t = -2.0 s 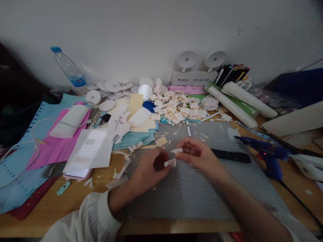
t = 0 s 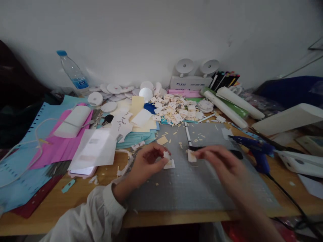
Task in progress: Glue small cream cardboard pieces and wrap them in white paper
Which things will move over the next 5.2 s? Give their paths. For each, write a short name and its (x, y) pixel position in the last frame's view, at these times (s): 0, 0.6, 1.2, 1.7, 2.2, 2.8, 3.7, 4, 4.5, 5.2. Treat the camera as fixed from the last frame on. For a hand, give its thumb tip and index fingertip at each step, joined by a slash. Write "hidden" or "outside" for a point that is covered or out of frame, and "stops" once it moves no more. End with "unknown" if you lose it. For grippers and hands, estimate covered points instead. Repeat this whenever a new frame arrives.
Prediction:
blue hot glue gun: (256, 147) (259, 147) (228, 130) (215, 140) (206, 144) (204, 145) (207, 146) stops
small white paper-wrapped piece: (166, 155) (164, 148) (162, 144) (162, 144) (164, 147) stops
left hand: (170, 159)/(166, 155) (164, 150)/(163, 146) (162, 147)/(163, 140) (160, 145)/(163, 140) (163, 148)/(163, 143) stops
right hand: (205, 153)/(201, 153) (250, 154)/(260, 158) (209, 135)/(217, 143) (201, 143)/(209, 149) (193, 144)/(200, 141) (194, 145)/(198, 143) (197, 145)/(201, 144) (199, 146)/(202, 144) (198, 148)/(202, 145) (199, 145)/(203, 143)

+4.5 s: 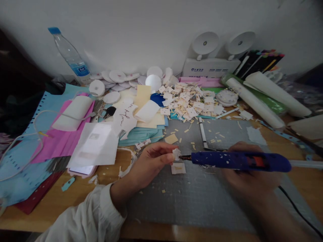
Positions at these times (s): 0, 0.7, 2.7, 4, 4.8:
blue hot glue gun: (241, 161) (240, 158) (310, 157) stops
small white paper-wrapped piece: (177, 154) (176, 155) (172, 147) (176, 151) (179, 154)
white paper rectangle with cream cardboard: (178, 169) (178, 169) (178, 169) (185, 158) (188, 162)
left hand: (175, 156)/(176, 148) (176, 156)/(176, 148) (171, 151)/(171, 143) (173, 152)/(176, 146) (176, 155)/(178, 147)
right hand: (220, 155)/(226, 152) (221, 151)/(228, 148) (285, 197)/(287, 193) (189, 166)/(184, 152) (190, 167)/(189, 155)

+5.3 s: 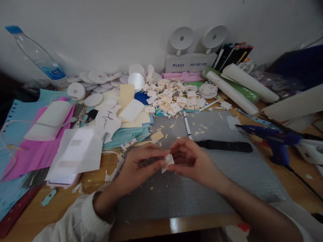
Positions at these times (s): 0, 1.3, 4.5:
black utility knife: (223, 145) (223, 145) (226, 136)
white paper rectangle with cream cardboard: (167, 164) (165, 160) (174, 174)
left hand: (166, 163)/(172, 154) (169, 163)/(168, 161) (47, 222)/(55, 198)
right hand: (169, 170)/(173, 152) (171, 169)/(178, 156) (227, 142)/(223, 133)

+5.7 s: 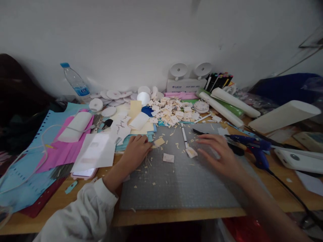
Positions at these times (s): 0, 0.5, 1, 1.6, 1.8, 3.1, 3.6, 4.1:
white paper square with cream cardboard: (191, 153) (192, 154) (195, 156) (196, 145) stops
long cream cardboard strip: (153, 147) (153, 146) (152, 146) hidden hidden (177, 171) (179, 171) (168, 192)
left hand: (151, 148)/(150, 148) (151, 146)/(149, 146) (150, 147)/(148, 147) (149, 146)/(149, 148) (148, 139)/(151, 136) (142, 178)/(145, 159) unknown
right hand: (201, 150)/(196, 144) (196, 157)/(197, 154) (200, 160)/(199, 154) (207, 151)/(207, 144) (192, 176)/(184, 171) (184, 184)/(178, 177) (186, 180)/(184, 179) (178, 194)/(175, 197)

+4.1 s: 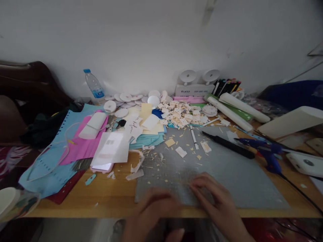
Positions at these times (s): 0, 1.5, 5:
black utility knife: (229, 145) (223, 137) hidden
long cream cardboard strip: (185, 184) (213, 182) (195, 168)
left hand: (173, 232)/(176, 207) (207, 176)/(209, 168) (122, 176)/(133, 165)
right hand: (193, 186)/(191, 189) (225, 141)/(220, 136) unknown

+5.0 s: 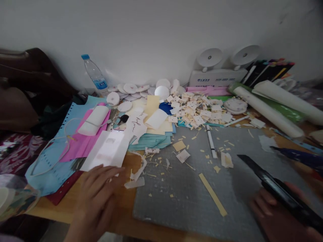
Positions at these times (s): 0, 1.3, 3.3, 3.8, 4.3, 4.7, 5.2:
black utility knife: hidden (253, 219) outside outside outside outside (295, 233)
long cream cardboard strip: (212, 194) (218, 190) (219, 193) (220, 194) (223, 199) (224, 200) (229, 189)
left hand: (115, 190)/(130, 179) (205, 208)/(208, 183) (194, 204)/(210, 183) (196, 206)/(210, 183) (208, 191)/(211, 180) (209, 184)/(207, 184) (212, 195)/(211, 194)

